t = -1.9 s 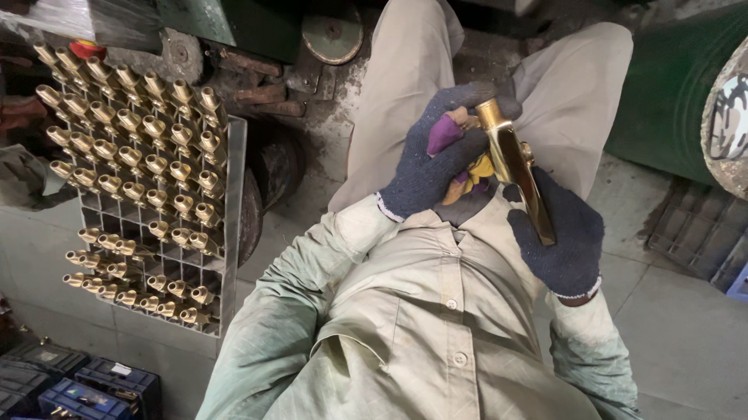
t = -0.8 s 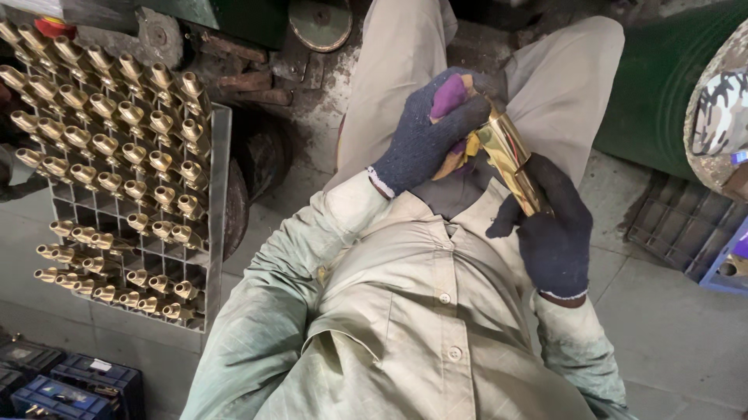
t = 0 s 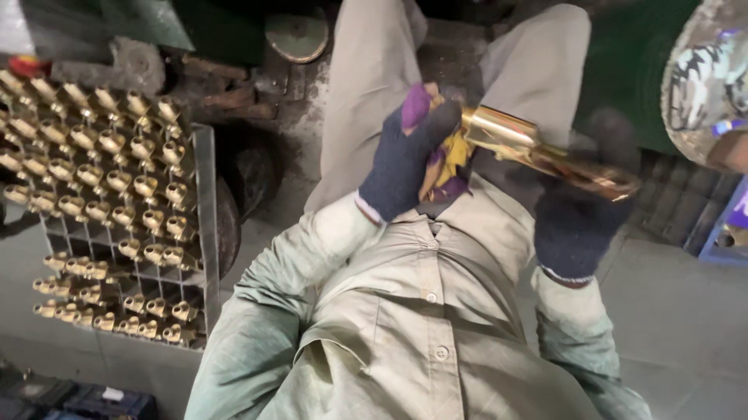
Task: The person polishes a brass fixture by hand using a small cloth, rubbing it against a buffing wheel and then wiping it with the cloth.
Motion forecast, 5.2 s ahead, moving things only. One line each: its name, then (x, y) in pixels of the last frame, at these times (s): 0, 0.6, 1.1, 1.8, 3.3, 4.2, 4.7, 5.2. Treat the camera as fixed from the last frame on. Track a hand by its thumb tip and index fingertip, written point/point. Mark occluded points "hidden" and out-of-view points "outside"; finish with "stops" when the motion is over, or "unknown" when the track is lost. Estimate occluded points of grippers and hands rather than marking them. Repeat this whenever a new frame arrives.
polished brass faucet body: (540, 152) (495, 187) (487, 180) (480, 101) (495, 63) (498, 55) stops
purple and yellow cloth: (442, 152) (454, 146) (464, 146) (458, 87) (466, 43) (463, 34) (459, 36) (457, 37)
left hand: (450, 123)/(450, 107) (471, 129)/(491, 108) (484, 125)/(502, 107) (469, 57)/(474, 63) (486, 50)/(488, 22) (478, 22)/(476, 5) (468, 23)/(472, 14) (466, 22)/(473, 21)
right hand: (590, 180)/(596, 135) (475, 223)/(465, 190) (476, 207)/(462, 180) (472, 157)/(487, 108) (498, 78)/(502, 48) (497, 61)/(499, 33) (501, 57)/(502, 28) (502, 50)/(502, 29)

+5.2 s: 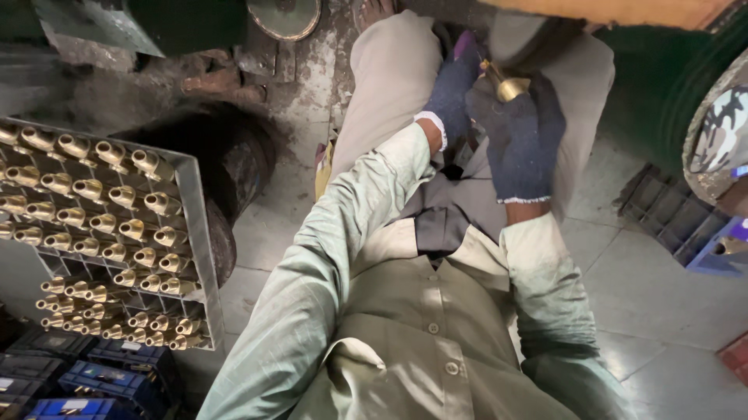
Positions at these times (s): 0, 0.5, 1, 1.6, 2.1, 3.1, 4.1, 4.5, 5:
polished brass faucet body: (507, 82) (485, 177) (488, 260) (488, 268) (485, 242) (503, 82) (507, 88) (506, 74) (486, 246)
purple and yellow cloth: (466, 49) (455, 138) (469, 249) (468, 252) (472, 210) (477, 46) (478, 52) (469, 48) (469, 222)
left hand: (478, 36)/(486, 29) (471, 109)/(481, 110) (494, 237)/(517, 211) (492, 247)/(515, 221) (492, 196)/(509, 171) (525, 56)/(531, 49) (482, 24)/(525, 34) (487, 17)/(522, 38) (490, 198)/(510, 173)
right hand: (515, 101)/(518, 70) (464, 249)/(501, 192) (463, 315)/(494, 260) (458, 326)/(493, 270) (449, 304)/(482, 263) (500, 109)/(509, 82) (506, 113)/(522, 84) (506, 95)/(513, 77) (461, 312)/(480, 262)

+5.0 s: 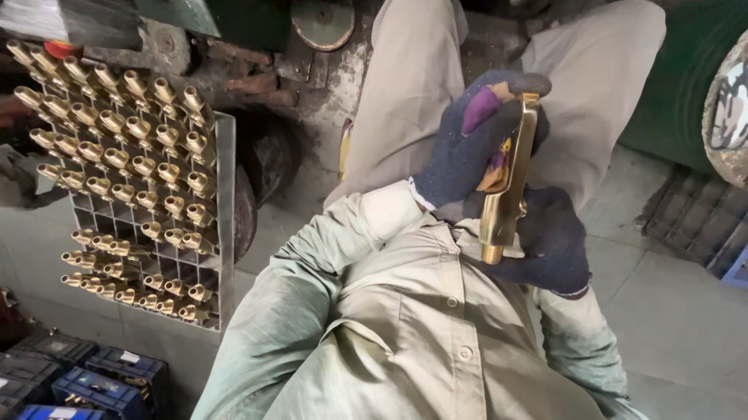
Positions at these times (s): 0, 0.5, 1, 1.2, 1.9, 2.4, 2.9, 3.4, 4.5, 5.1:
polished brass faucet body: (510, 178) (509, 183) (494, 175) (429, 142) (369, 154) (394, 149) (390, 149) (389, 146) (473, 173) (510, 157)
purple and yellow cloth: (493, 146) (492, 151) (480, 139) (412, 116) (350, 129) (373, 123) (370, 119) (370, 118) (458, 146) (499, 118)
brown polishing compound bar: outside outside outside outside outside (658, 131) (503, 31) (544, 39) hidden outside
left hand: (514, 117)/(534, 92) (514, 119)/(534, 100) (496, 104)/(513, 91) (420, 79)/(428, 78) (359, 106)/(361, 109) (380, 101)/(388, 103) (377, 97)/(377, 109) (374, 97)/(382, 100) (475, 109)/(479, 106) (518, 94)/(524, 89)
right hand: (483, 261)/(502, 206) (476, 266)/(520, 211) (468, 263)/(497, 197) (523, 229)/(548, 222) outside (664, 149)/(668, 121) (500, 38)/(497, 40) (524, 61)/(536, 42) unknown

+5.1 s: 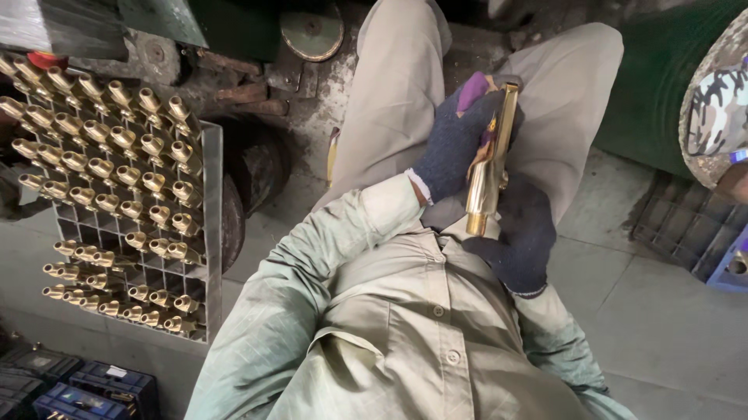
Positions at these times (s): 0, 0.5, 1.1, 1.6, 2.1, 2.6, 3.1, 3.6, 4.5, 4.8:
polished brass faucet body: (491, 161) (492, 98) (504, 65) (506, 71) (501, 70) (500, 73) (480, 94) (472, 177) stops
purple and yellow cloth: (479, 123) (476, 69) (481, 38) (481, 42) (476, 41) (475, 42) (455, 63) (457, 143) stops
left hand: (496, 99)/(502, 95) (486, 56)/(496, 68) (526, 49)/(526, 50) (488, 18)/(526, 23) (483, 19)/(523, 18) (482, 17)/(521, 24) (466, 52)/(481, 62) (476, 119)/(491, 101) (470, 122)/(480, 117) (472, 122)/(479, 122)
right hand: (457, 238)/(495, 188) (482, 145)/(497, 110) (498, 83)/(511, 57) (499, 88)/(515, 56) (495, 85)/(510, 54) (496, 88)/(512, 58) (477, 133)/(487, 111) (450, 258)/(467, 200) (446, 256)/(476, 204) (444, 257)/(473, 206)

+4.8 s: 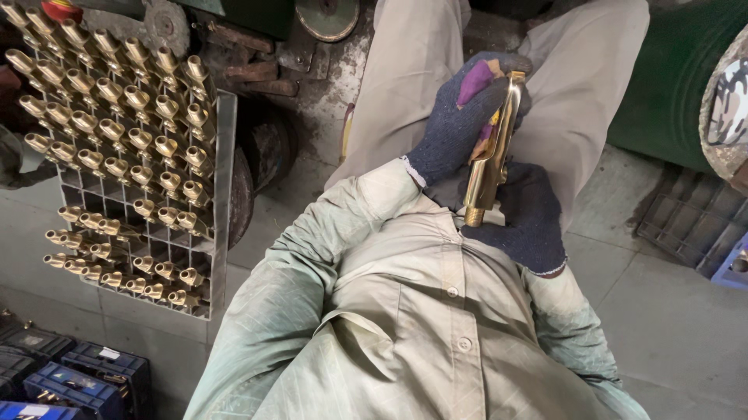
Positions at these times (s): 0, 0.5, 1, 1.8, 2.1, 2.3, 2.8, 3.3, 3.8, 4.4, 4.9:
polished brass faucet body: (493, 149) (490, 149) (499, 127) (525, 42) (526, 44) (528, 42) (528, 45) (522, 39) (492, 135) (489, 158) (488, 161)
purple and yellow cloth: (482, 114) (480, 112) (493, 82) (509, 13) (509, 14) (508, 13) (505, 18) (498, 12) (476, 104) (470, 126) (469, 131)
left hand: (499, 89)/(506, 90) (493, 91)/(504, 88) (511, 70)/(516, 75) (546, 6)/(565, 4) (539, 2)/outside (550, 11)/outside outside outside/(532, 8) (492, 71)/(505, 67) (486, 96)/(507, 70) (485, 100)/(505, 74)
right hand: (465, 228)/(497, 176) (460, 224)/(491, 176) (467, 196)/(492, 153) (513, 62)/(534, 30) (511, 66)/(535, 33) (513, 63)/(536, 30) (519, 60)/(537, 29) (518, 52)/(533, 25) (473, 217)/(496, 159) (476, 244)/(497, 183) (474, 242)/(497, 186)

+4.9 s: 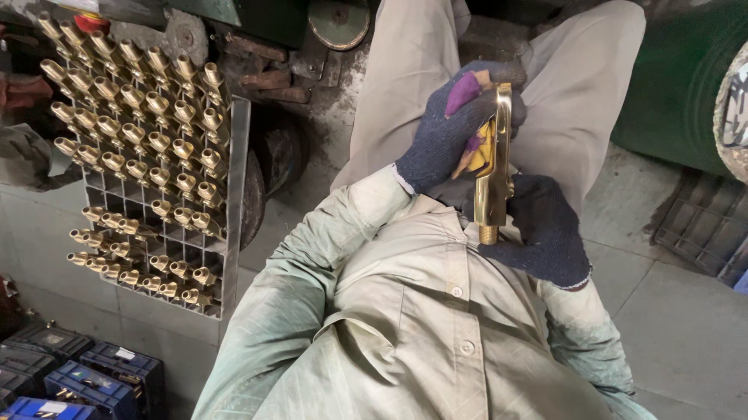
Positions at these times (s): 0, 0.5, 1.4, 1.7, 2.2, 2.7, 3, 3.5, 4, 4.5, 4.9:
polished brass faucet body: (493, 165) (496, 164) (518, 183) (533, 142) (509, 156) (519, 156) (526, 150) (533, 145) (541, 118) (548, 39) (550, 27)
purple and yellow cloth: (475, 134) (472, 132) (428, 188) (445, 189) (433, 143) (472, 123) (476, 128) (478, 125) (459, 126) (472, 59) (482, 50)
left hand: (489, 104)/(511, 78) (484, 104)/(502, 79) (448, 208)/(464, 177) (474, 207)/(496, 165) (443, 116)/(456, 107) (488, 90)/(498, 92) (484, 117)/(505, 86) (484, 120)/(504, 82) (472, 97)/(480, 102) (487, 18)/(493, 33) (491, 30)/outside
right hand: (479, 245)/(502, 189) (489, 246)/(505, 186) (568, 176)/(555, 162) (536, 139)/(554, 122) (489, 192)/(485, 167) (506, 222)/(536, 163) (523, 199)/(558, 157) (536, 181)/(569, 145) (570, 130)/(583, 119) (565, 60)/(587, 36) (565, 50)/(587, 28)

